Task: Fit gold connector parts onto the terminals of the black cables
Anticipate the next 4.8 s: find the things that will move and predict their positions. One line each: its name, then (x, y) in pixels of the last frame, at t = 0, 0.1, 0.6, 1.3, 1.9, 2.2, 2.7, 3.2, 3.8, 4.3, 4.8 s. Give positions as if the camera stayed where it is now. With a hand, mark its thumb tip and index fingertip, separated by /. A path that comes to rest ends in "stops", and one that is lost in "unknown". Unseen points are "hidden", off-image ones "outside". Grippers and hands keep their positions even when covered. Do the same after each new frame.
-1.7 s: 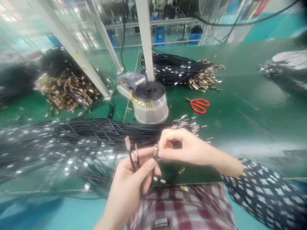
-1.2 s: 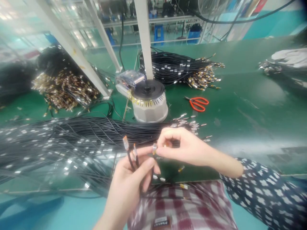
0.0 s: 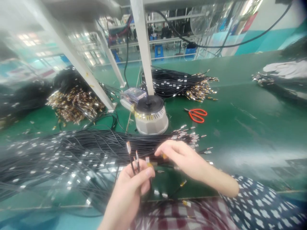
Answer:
small bunch of black cables: (137, 171) (135, 170) (136, 172) (136, 174) (139, 174) (136, 174) (143, 170) (139, 171) (135, 173) (141, 175) (142, 176)
gold tape piece: (165, 157) hidden hidden hidden hidden hidden hidden hidden (157, 156) (153, 164) (153, 166)
left hand: (154, 167)/(149, 171) (153, 165)/(147, 171) (152, 164)/(149, 172) (154, 165)/(149, 168) (155, 165)/(152, 170) (156, 165)/(152, 172) (155, 166)/(155, 163) (144, 158)/(144, 163) (151, 163)/(147, 171) (155, 167)/(152, 173) (157, 168)/(153, 174)
right hand: (160, 147)/(156, 159) (158, 150)/(155, 160) (151, 161)/(154, 168) (150, 161)/(156, 165) (149, 161)/(154, 164) (150, 162)/(154, 164) (151, 150)/(150, 154) (151, 155)/(151, 160) (159, 145)/(153, 140) (155, 164)/(154, 148) (156, 165)/(154, 151)

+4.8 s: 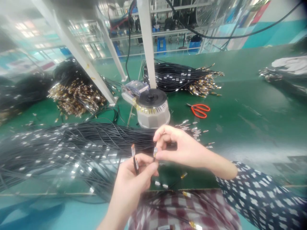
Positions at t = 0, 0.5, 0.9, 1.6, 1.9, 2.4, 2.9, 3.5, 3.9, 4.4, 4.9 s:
gold tape piece: (155, 158) (157, 160) (156, 157) (150, 154) (152, 153) (152, 154) (151, 153) (151, 153) (151, 153) (150, 153) (152, 156)
left hand: (159, 160)/(154, 166) (162, 165)/(158, 168) (156, 157)/(152, 165) (149, 153)/(149, 159) (152, 156)/(151, 157) (153, 156)/(150, 158) (153, 156)/(150, 158) (153, 157)/(150, 158) (149, 151)/(151, 160) (154, 155)/(151, 161) (158, 157)/(154, 165)
right hand: (157, 157)/(156, 143) (161, 158)/(155, 147) (163, 156)/(150, 151) (152, 151)/(152, 153) (156, 152)/(156, 156) (154, 154)/(157, 156) (152, 153)/(155, 156) (151, 152)/(155, 155) (153, 151)/(154, 154) (150, 149)/(153, 156) (149, 155)/(155, 157)

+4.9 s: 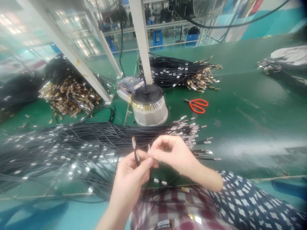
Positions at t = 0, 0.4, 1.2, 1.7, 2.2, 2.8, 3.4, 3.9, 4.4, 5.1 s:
small bunch of black cables: (141, 162) (147, 155) (151, 161) (155, 166) (153, 161) (154, 161) (148, 158) (148, 159) (146, 157) (149, 160)
gold tape piece: hidden hidden hidden hidden hidden hidden hidden hidden (142, 103) (156, 154)
left hand: (155, 155)/(151, 163) (152, 156)/(154, 157) (151, 168)/(154, 178) (158, 170)/(161, 169) (157, 155)/(161, 170) (161, 162)/(166, 163) (153, 154)/(153, 161) (154, 156)/(153, 166) (150, 154)/(151, 164) (155, 155)/(155, 152)
right hand: (146, 154)/(152, 155) (153, 141)/(153, 154) (158, 137)/(156, 139) (152, 158)/(150, 156) (155, 145)/(150, 153) (149, 155)/(150, 159) (149, 105)/(152, 114) (145, 108)/(144, 110) (142, 103)/(138, 111) (153, 145)/(163, 165)

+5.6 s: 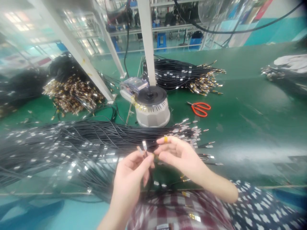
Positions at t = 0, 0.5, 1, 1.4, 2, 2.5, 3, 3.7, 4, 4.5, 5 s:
small bunch of black cables: (148, 161) (153, 164) (154, 166) (155, 167) (155, 166) (152, 164) (152, 165) stops
gold tape piece: (156, 157) (162, 152) (156, 155) (157, 155) (157, 154) (153, 152) (154, 154) stops
gold tape piece: (166, 139) (173, 134) (168, 135) (167, 134) (166, 133) (169, 134) (169, 136) stops
left hand: (154, 154)/(152, 159) (155, 157)/(153, 154) (157, 161)/(155, 157) (159, 162)/(156, 157) (158, 162)/(157, 158) (157, 158)/(151, 161) (157, 159)/(150, 161) stops
right hand: (156, 153)/(157, 143) (161, 151)/(164, 141) (157, 154)/(160, 144) (158, 155)/(161, 145) (159, 155)/(160, 143) (158, 146)/(161, 141) (155, 155)/(163, 146) (158, 155)/(164, 147) (158, 154)/(163, 146) stops

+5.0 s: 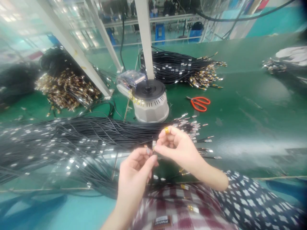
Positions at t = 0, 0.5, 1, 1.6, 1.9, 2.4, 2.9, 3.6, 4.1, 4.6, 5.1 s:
small bunch of black cables: (153, 161) (153, 162) (152, 162) (152, 166) (151, 166) (146, 163) (146, 160) (149, 156) (150, 157) (152, 159) (153, 161)
gold tape piece: (154, 149) (154, 149) (153, 151) (153, 159) (152, 160) hidden hidden hidden hidden hidden hidden
gold tape piece: (167, 130) (168, 130) (170, 130) (164, 133) (162, 133) (171, 130) (168, 133) (164, 141) (162, 148) (156, 154) (155, 154)
left hand: (158, 155)/(153, 155) (157, 154)/(153, 158) (158, 155)/(151, 160) (156, 167)/(155, 181) (154, 163)/(152, 181) (149, 149)/(149, 153) (150, 149)/(151, 153) (159, 153)/(156, 158) (155, 150)/(153, 148) (155, 155)/(152, 149) (155, 157)/(157, 146)
right hand: (154, 149)/(161, 140) (153, 148)/(162, 137) (154, 150)/(165, 139) (153, 165)/(161, 144) (150, 162)/(159, 145) (153, 158)/(166, 143) (159, 157)/(164, 142) (166, 167)/(154, 146) (162, 149)/(167, 138) (157, 153)/(162, 142) (154, 153)/(164, 143)

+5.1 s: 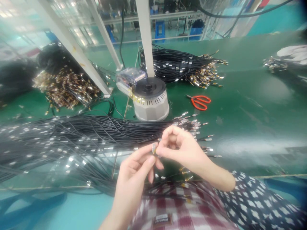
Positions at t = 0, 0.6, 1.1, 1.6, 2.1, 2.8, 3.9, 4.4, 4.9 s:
left hand: (156, 156)/(157, 145) (156, 156)/(158, 146) (157, 155)/(155, 147) (154, 151)/(152, 152) (159, 157)/(153, 162) (165, 159)/(158, 161) (145, 164)/(147, 160) (128, 148)/(139, 141) (135, 153)/(142, 153)
right hand: (154, 151)/(165, 142) (152, 151)/(164, 142) (156, 152)/(165, 145) (157, 155)/(165, 147) (159, 153)/(166, 144) (159, 155)/(169, 146) (176, 171)/(173, 168) (176, 194)/(168, 187) (176, 192)/(168, 188)

